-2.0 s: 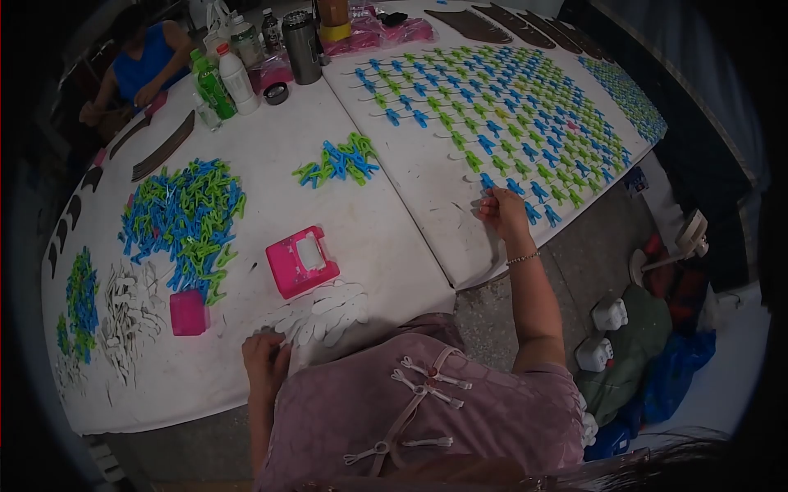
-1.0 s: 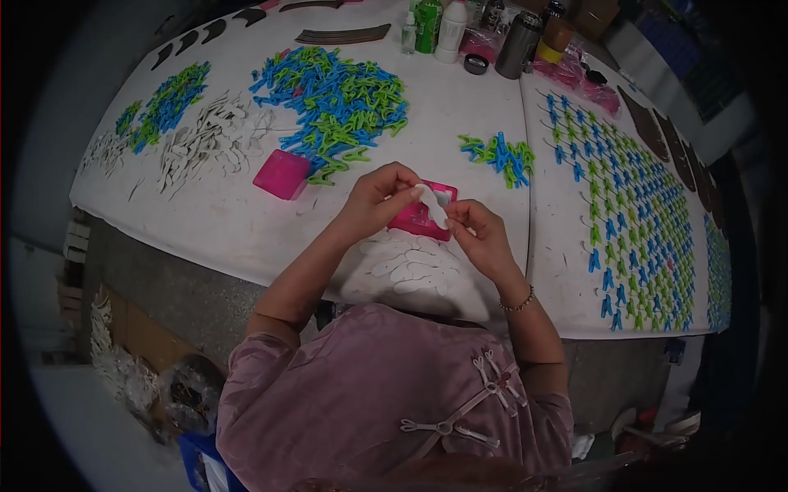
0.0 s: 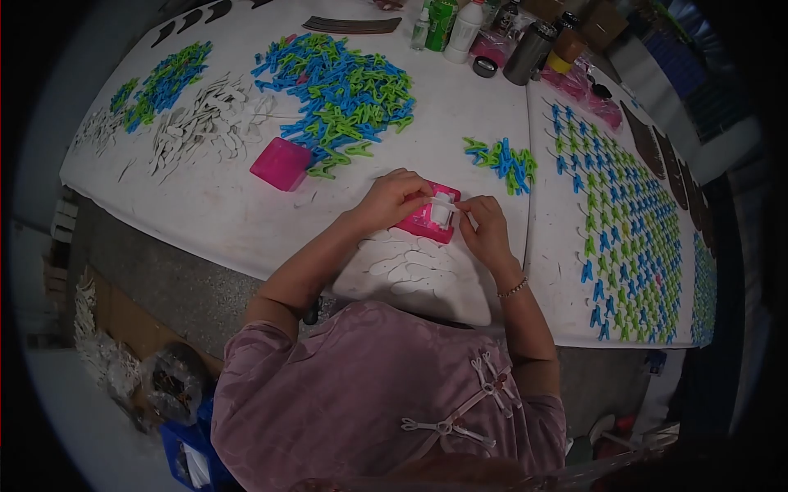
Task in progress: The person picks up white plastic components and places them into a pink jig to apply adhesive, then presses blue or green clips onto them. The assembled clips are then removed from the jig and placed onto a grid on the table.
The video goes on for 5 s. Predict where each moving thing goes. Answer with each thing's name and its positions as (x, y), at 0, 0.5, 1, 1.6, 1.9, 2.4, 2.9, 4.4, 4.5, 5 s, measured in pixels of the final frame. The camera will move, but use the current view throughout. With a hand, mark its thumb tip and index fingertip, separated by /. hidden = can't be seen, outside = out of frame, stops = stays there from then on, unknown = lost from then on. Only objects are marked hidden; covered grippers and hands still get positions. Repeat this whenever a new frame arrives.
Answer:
green plastic clip: hidden hidden hidden hidden hidden hidden (522, 182) (502, 240) (540, 248) (596, 304)
flat white strip piece: (443, 204) (451, 206) (459, 200) (439, 196) (446, 202) (461, 205) (448, 191) (474, 228) (512, 242) (586, 290)
left hand: (426, 202)/(426, 195) (432, 205)/(431, 199) (446, 209)/(442, 202) (431, 199)/(435, 183) (427, 205)/(433, 191) (439, 208)/(445, 194) (443, 199)/(442, 185) (443, 242)/(449, 212) (426, 232)/(429, 207) (355, 256)/(356, 239)
right hand: (464, 215)/(461, 206) (472, 217)/(468, 206) (464, 204)/(470, 180) (445, 207)/(446, 186) (459, 215)/(460, 197) (474, 214)/(473, 196) (509, 195)/(516, 187) (485, 257)/(494, 251) (512, 260)/(516, 253) (592, 313)/(584, 308)

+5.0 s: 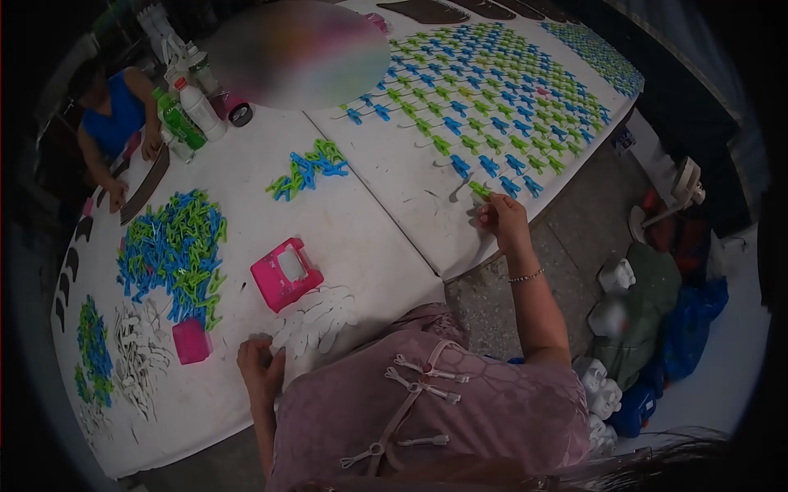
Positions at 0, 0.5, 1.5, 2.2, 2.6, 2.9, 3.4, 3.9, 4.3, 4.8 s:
green plastic clip: (480, 191) (480, 186) (454, 202) stops
flat white strip piece: (459, 191) (461, 186) (435, 201) stops
flat white strip piece: hidden (280, 337) (269, 310) (264, 291) (263, 296) (267, 299) (283, 309) (288, 308) stops
left hand: (279, 354)/(267, 344) (281, 356)/(268, 347) (245, 315)/(242, 318) (245, 299)/(241, 295) (250, 316)/(244, 313) (257, 320)/(250, 317) (277, 302)/(281, 297) (281, 302)/(282, 302) stops
right hand: (494, 193)/(485, 197) (492, 189)/(482, 193) (300, 287)/(293, 281) (294, 285)/(279, 281) (288, 285)/(281, 280) (289, 288)/(282, 284) (298, 300)/(280, 286) (301, 306)/(281, 291) stops

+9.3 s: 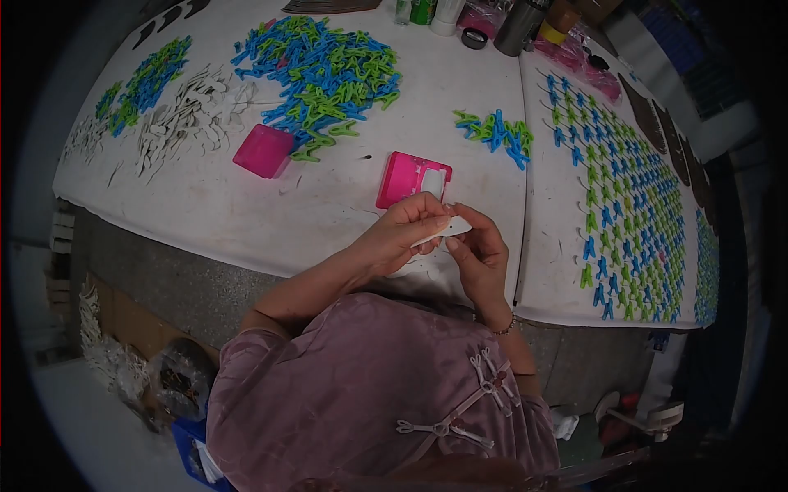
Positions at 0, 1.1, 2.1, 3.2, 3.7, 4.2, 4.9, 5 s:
flat white strip piece: (445, 229) (445, 229) (440, 205) (439, 203) (441, 203) (441, 202) (423, 175) (420, 174)
left hand: (443, 218)/(441, 219) (426, 234)/(435, 211) (429, 181)/(433, 175) (434, 190)/(427, 188) (438, 194)/(426, 192) (432, 191)/(428, 185) (410, 163)/(408, 158) (407, 163)/(406, 158)
right hand: (449, 243)/(456, 206) (465, 247)/(470, 241) (457, 217)/(445, 208) (462, 221)/(454, 214) (461, 219)/(455, 213) (462, 218)/(456, 209) (437, 181)/(436, 174) (434, 180)/(433, 173)

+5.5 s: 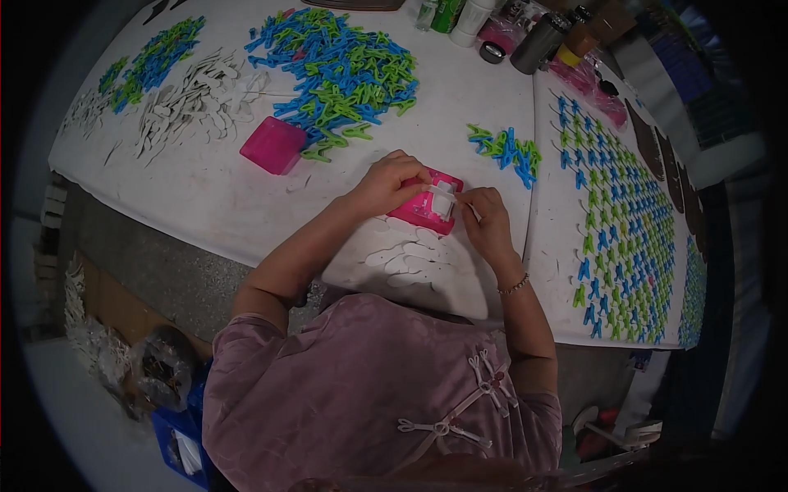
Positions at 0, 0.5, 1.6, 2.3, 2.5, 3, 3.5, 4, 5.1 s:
blue plastic clip: hidden hidden hidden hidden hidden hidden (518, 179) (485, 236) (573, 329)
flat white strip piece: (440, 192) (451, 196) (441, 184) (447, 197) (453, 198) (448, 198) (412, 172) (458, 214) (565, 314)
left hand: (424, 189)/(424, 183) (431, 192)/(431, 186) (436, 188)/(439, 173) (431, 199)/(435, 184) (437, 199)/(441, 186) (456, 189)/(456, 177) (412, 184)/(429, 155) (450, 231)/(450, 206) (401, 290)/(422, 278)
right hand: (465, 204)/(460, 197) (471, 207)/(468, 199) (445, 198)/(447, 178) (463, 210)/(466, 192) (471, 210)/(475, 191) (509, 191)/(519, 172) (522, 194)/(527, 191) (493, 253)/(509, 246) (577, 341)/(567, 339)

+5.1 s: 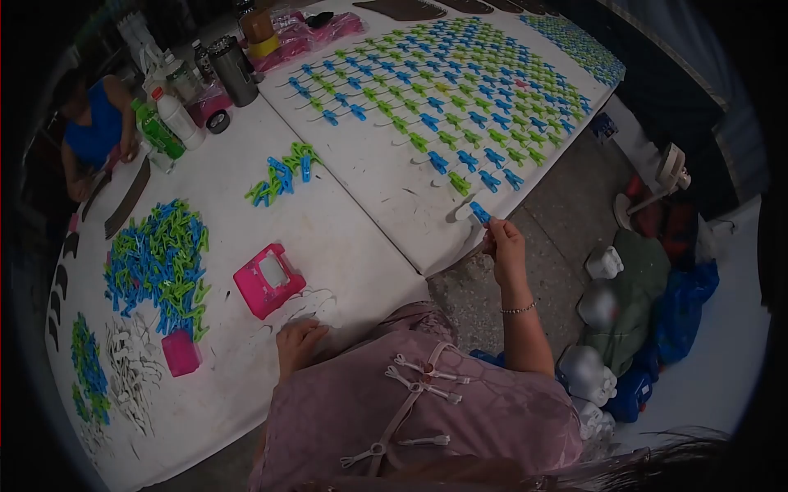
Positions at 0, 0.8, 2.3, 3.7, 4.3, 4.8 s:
flat white strip piece: hidden (306, 323) (246, 283) (265, 259) (251, 276) (260, 273)
left hand: (326, 349)/(323, 330) (312, 334)/(299, 318) (225, 288)/(224, 286) (262, 277)/(258, 276) (248, 284)/(236, 275) (252, 287)/(244, 276)
right hand: (493, 219)/(485, 227) (492, 207)/(484, 219) (264, 273)/(255, 269) (269, 250)/(254, 245) (264, 275)/(248, 260) (279, 265)/(264, 256)

